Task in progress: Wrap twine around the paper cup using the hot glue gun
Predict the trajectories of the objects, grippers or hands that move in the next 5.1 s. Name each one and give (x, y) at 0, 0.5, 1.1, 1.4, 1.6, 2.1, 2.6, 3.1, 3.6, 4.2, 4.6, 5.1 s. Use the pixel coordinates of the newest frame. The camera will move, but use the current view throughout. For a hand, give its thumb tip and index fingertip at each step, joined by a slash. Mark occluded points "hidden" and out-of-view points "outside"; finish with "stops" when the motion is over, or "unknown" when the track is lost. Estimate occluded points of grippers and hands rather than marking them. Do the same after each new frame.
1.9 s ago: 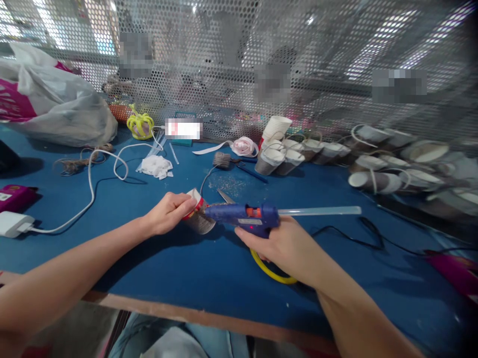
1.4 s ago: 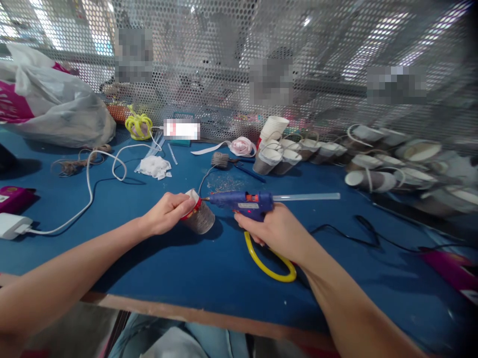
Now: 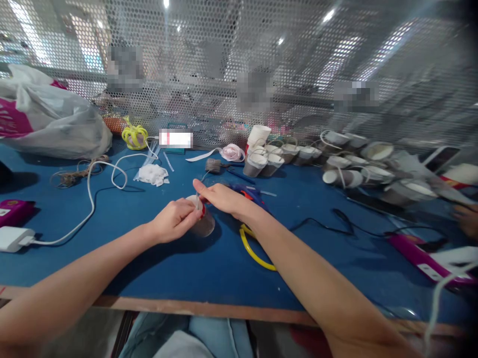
twine-wrapped paper cup: (202, 220) (202, 222) (209, 229) (207, 232) (205, 225) (203, 223) (205, 223) (207, 226) (207, 223) (201, 215) (203, 215) (202, 219)
strand of jute twine: (200, 187) (204, 186) (207, 192) (209, 194) (214, 197) (213, 197) (212, 197) (210, 197) (210, 195) (210, 194) (207, 194) (206, 195)
left hand: (200, 212)/(189, 227) (202, 213)/(191, 229) (204, 216)/(195, 233) (205, 212)/(197, 232) (201, 204)/(199, 224) (195, 202)/(193, 223) (195, 206)/(195, 224) (193, 211)/(188, 231) (194, 210)/(190, 229) (210, 223)/(206, 218) (206, 223)/(203, 220) (204, 219)/(208, 219)
right hand: (192, 188)/(200, 204) (209, 182)/(205, 200) (212, 188)/(198, 213) (208, 197)/(203, 200) (215, 190)/(213, 195) (215, 190)/(214, 198) (213, 192)/(212, 200) (207, 197)/(208, 206) (210, 196)/(211, 206) (208, 201)/(210, 203) (208, 199)/(208, 202) (207, 202)/(207, 206)

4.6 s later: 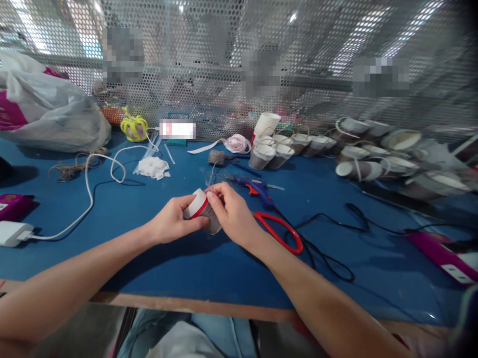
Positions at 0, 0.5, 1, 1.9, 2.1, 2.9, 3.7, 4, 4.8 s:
blue hot glue gun: (256, 187) (256, 187) (256, 187) (253, 184) (256, 175) (252, 201) (251, 204) (251, 207) (249, 210)
left hand: (208, 219)/(204, 215) (205, 215)/(209, 214) (204, 217)/(207, 216) (204, 218)/(209, 214) (204, 218)/(208, 214) (201, 213)/(205, 209) stops
right hand: (210, 194)/(210, 197) (208, 197)/(209, 201) (208, 188)/(207, 192) (257, 197)/(260, 196) (261, 190)/(263, 181) (241, 214)/(262, 234) (240, 217)/(256, 234) (239, 218)/(260, 238) (239, 222)/(269, 246)

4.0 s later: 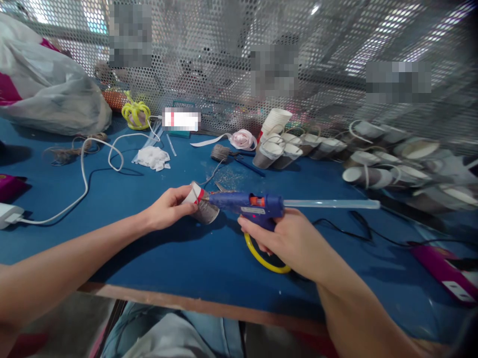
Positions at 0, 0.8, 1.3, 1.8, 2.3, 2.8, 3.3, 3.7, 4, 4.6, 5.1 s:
blue hot glue gun: (254, 206) (251, 209) (253, 204) (254, 204) (254, 206) (254, 205) (253, 208) (256, 198) stops
right hand: (240, 217)/(261, 240) (239, 221)/(269, 249) (241, 216)/(264, 243) (239, 217)/(265, 244) (240, 219)/(268, 248) (240, 218)/(269, 245) (240, 220)/(264, 242) (243, 213)/(264, 232) (243, 213)/(262, 231) (243, 211)/(260, 228) (243, 210)/(257, 226)

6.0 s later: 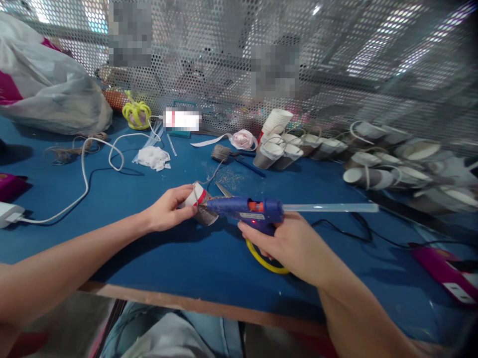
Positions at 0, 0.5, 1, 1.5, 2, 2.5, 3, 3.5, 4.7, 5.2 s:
twine-wrapped paper cup: (203, 205) (205, 206) (205, 206) (203, 206) (205, 206) (205, 207) (206, 208) (207, 211) (212, 219) (214, 219)
blue hot glue gun: (252, 210) (256, 198) (252, 195) (253, 209) (255, 196) (263, 179) (252, 182) (262, 187) stops
strand of jute twine: (212, 176) (212, 176) (212, 176) (212, 176) (212, 176) (212, 176) (212, 176) (206, 177) (221, 186) (219, 184)
left hand: (198, 208)/(203, 210) (197, 209)/(203, 211) (198, 210)/(203, 212) (198, 208)/(203, 209) (197, 210)/(203, 210) (198, 210)/(201, 215) (198, 214)/(199, 220) (199, 220)/(202, 224) (203, 223)/(209, 224) (204, 224)/(210, 225)
right hand: (240, 224)/(267, 247) (242, 212)/(259, 229) (241, 210)/(252, 226) (240, 222)/(268, 246) (243, 211)/(259, 228) (251, 191)/(256, 197) (252, 180)/(262, 190) (202, 173)/(199, 183) (222, 180)/(220, 188) (213, 188)/(217, 199)

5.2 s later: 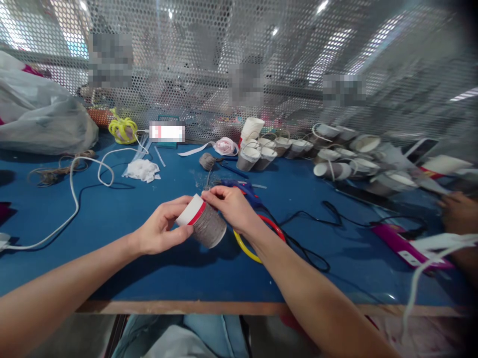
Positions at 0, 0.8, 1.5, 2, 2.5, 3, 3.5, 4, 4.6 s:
twine-wrapped paper cup: (204, 221) (196, 199) (197, 198) (197, 199) (197, 199) (195, 201) (194, 203) (196, 196) (200, 219)
strand of jute twine: (206, 189) (206, 177) (206, 177) (206, 177) (206, 177) (206, 177) (206, 177) (206, 177) (199, 189)
left hand: (196, 226)/(201, 226) (191, 215)/(197, 207) (178, 187)/(174, 189) (179, 188)/(174, 189) (178, 188)/(175, 190) (179, 188)/(174, 189) (174, 184)/(176, 187) (187, 196)/(187, 192) (199, 233)/(201, 223)
right hand: (201, 193)/(206, 203) (204, 200)/(199, 190) (199, 206)/(200, 188) (199, 207)/(200, 189) (199, 208)/(201, 188) (198, 210)/(200, 190) (197, 212)/(198, 192) (198, 202)/(199, 189) (206, 188)/(191, 190)

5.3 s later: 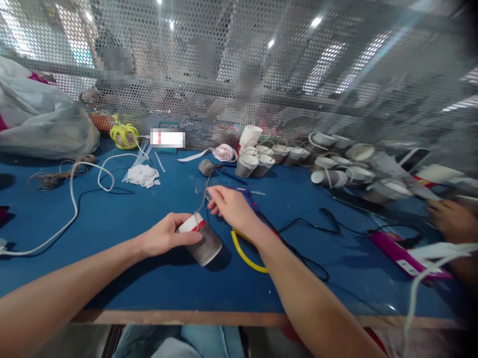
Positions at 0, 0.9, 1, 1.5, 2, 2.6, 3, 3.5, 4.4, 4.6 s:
twine-wrapped paper cup: (202, 241) (195, 217) stops
blue hot glue gun: (247, 196) (241, 187) (237, 193) (235, 208) (233, 212) (234, 210) (234, 214) (236, 206) stops
left hand: (204, 236)/(204, 236) (195, 229)/(197, 220) (194, 227)/(196, 218) (194, 225)/(196, 212) stops
right hand: (210, 189)/(205, 197) (232, 198)/(234, 201) (227, 205)/(227, 209) (225, 221)/(245, 242) (224, 225)/(246, 245) (226, 223)/(247, 244) (225, 225)/(248, 247) stops

